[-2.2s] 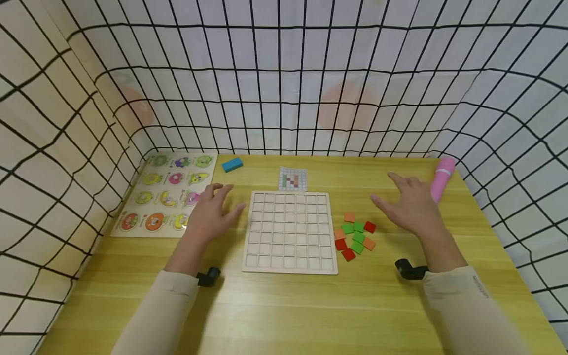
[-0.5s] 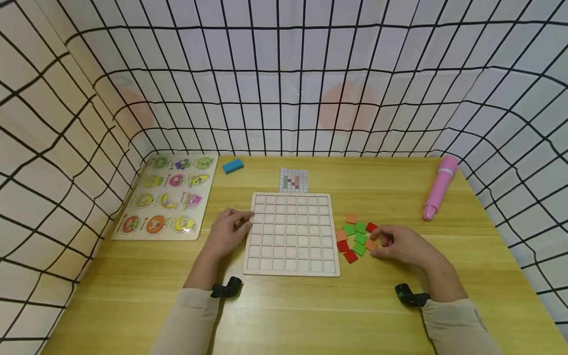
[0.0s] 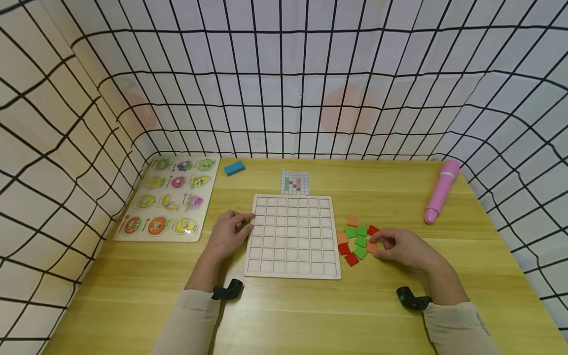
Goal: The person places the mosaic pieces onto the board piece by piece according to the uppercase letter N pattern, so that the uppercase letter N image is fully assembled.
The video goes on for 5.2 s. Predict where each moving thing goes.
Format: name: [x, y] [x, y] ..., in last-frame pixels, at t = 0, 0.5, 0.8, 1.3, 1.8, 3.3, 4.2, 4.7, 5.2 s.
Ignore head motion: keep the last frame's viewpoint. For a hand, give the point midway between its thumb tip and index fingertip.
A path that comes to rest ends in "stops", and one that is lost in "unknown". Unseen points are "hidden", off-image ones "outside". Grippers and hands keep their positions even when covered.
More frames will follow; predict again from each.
orange square mosaic tile: [373, 248] [373, 245] [369, 240] [352, 225] [333, 224] [303, 220] stops
right hand: [374, 249] [374, 246] [371, 240] [353, 227] [334, 225] [307, 221] [348, 211] [358, 219] [355, 217]

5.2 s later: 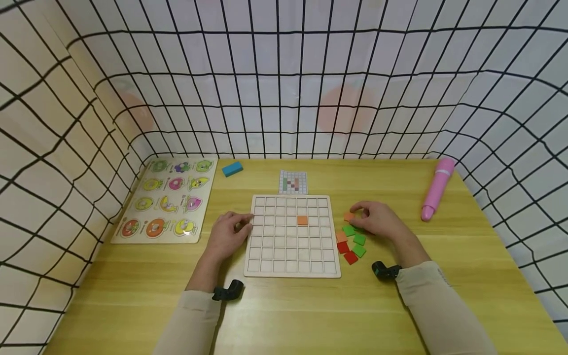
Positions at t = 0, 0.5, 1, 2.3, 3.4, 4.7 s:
orange square mosaic tile: [349, 217] [349, 217] [350, 216] [343, 216] [304, 229] [303, 231]
right hand: [353, 216] [352, 219] [352, 218] [346, 217] [308, 228] [312, 227]

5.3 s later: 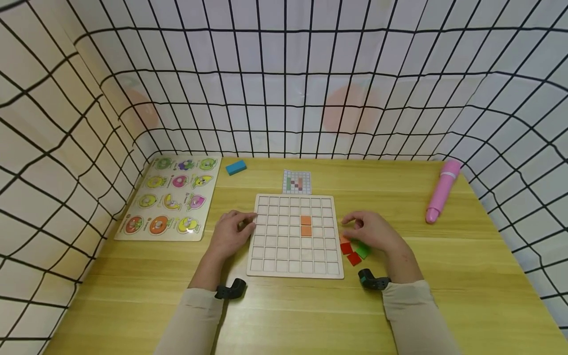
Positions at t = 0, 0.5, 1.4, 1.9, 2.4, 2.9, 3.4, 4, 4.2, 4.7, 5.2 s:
orange square mosaic tile: [344, 239] [342, 228] [343, 228] [343, 228] [343, 229] [338, 227] [322, 234] [306, 243] stops
right hand: [345, 228] [347, 225] [348, 228] [349, 229] [349, 229] [341, 228] [326, 236] [311, 244] [311, 243] [312, 242] [337, 229]

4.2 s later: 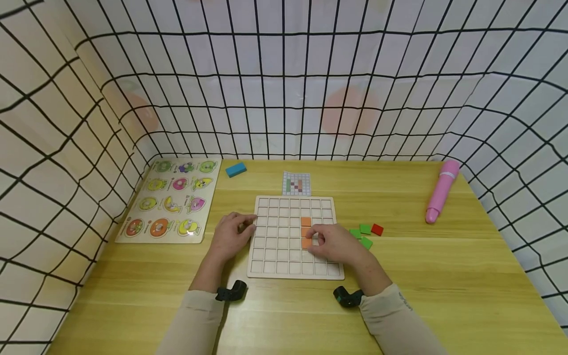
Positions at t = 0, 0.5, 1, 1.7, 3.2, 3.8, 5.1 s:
red square mosaic tile: [377, 230] [377, 230] [377, 230] [377, 230] [377, 228] [378, 228] [340, 231]
right hand: [311, 245] [312, 243] [337, 230] [373, 224] [380, 229] [380, 228] [343, 233]

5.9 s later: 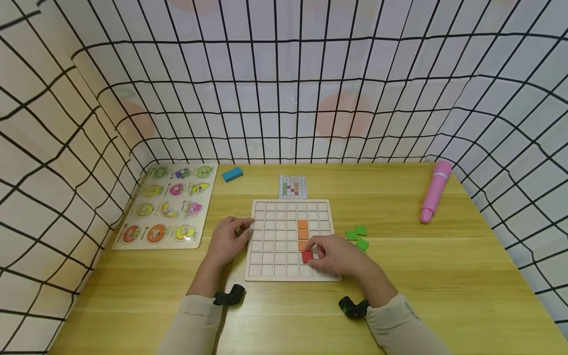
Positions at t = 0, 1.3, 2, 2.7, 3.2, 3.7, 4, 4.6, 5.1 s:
right hand: [311, 258] [312, 255] [353, 258] [346, 254] [346, 245] stops

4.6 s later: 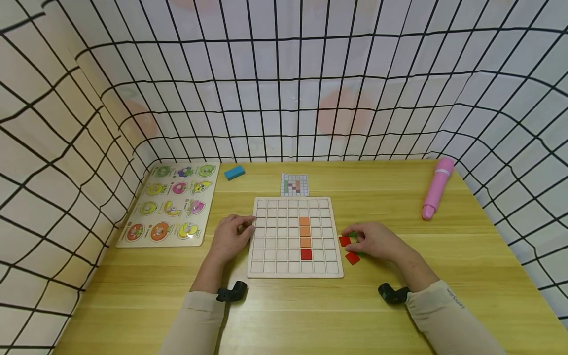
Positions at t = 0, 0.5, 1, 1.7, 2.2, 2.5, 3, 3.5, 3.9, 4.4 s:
red square mosaic tile: [344, 241] [343, 241] [331, 238] [303, 243] [294, 242] stops
right hand: [346, 242] [346, 242] [333, 240] [305, 245] [297, 244] [296, 244] [302, 243] [330, 248] [350, 255] [356, 256]

